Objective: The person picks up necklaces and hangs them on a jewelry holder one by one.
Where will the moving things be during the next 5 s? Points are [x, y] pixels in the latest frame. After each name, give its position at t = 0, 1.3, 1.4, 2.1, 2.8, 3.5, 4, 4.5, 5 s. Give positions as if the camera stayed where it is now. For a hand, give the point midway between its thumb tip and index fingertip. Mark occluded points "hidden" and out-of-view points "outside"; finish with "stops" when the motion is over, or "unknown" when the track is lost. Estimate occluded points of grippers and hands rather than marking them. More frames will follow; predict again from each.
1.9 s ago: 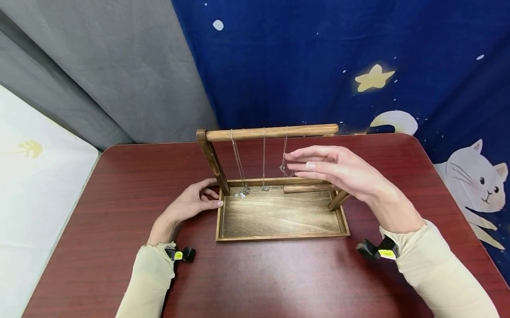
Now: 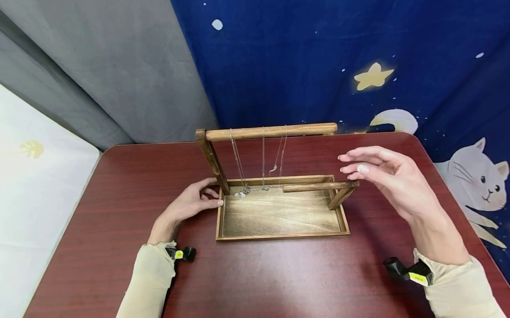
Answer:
right hand: [349, 162] [330, 201] [329, 203] [305, 208] [294, 202] [291, 196] [288, 192] stops

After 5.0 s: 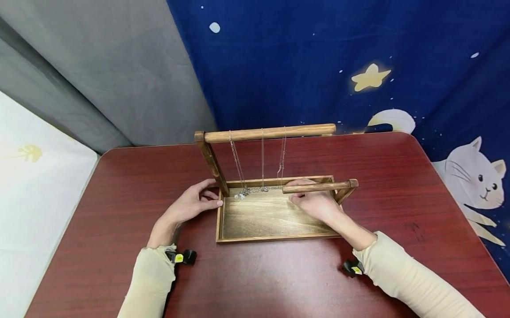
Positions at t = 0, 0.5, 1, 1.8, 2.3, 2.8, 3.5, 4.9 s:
thick silver chain necklace: [263, 190] [263, 190] [263, 190] [266, 191] [268, 193] [269, 193] [269, 197] [281, 211]
right hand: [285, 194] [290, 200] [289, 203] [282, 205] [292, 200] [287, 200] [284, 201] [287, 209]

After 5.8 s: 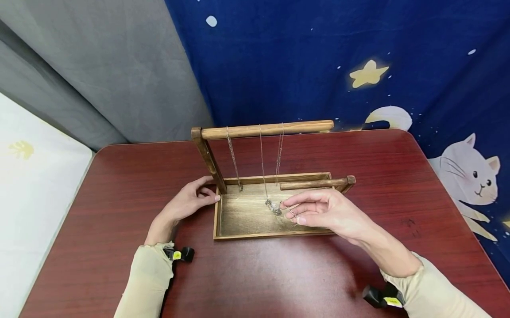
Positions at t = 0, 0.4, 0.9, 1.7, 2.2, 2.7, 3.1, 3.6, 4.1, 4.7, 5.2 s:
thick silver chain necklace: [286, 212] [287, 213] [297, 215] [313, 204] [327, 190] [343, 187] [350, 188] [365, 183] [375, 184] [383, 176] [376, 170]
right hand: [286, 212] [289, 211] [296, 210] [319, 193] [336, 177] [354, 176] [362, 178] [383, 168] [395, 166] [405, 153] [390, 141]

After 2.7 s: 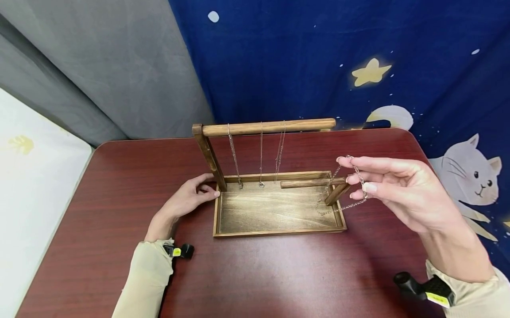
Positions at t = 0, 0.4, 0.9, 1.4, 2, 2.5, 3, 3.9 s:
thick silver chain necklace: [344, 185] [351, 187] [366, 182] [377, 183] [384, 176] [377, 169] [366, 156] hidden
right hand: [356, 175] [363, 177] [385, 167] [397, 165] [407, 153] [392, 140] [383, 128] unknown

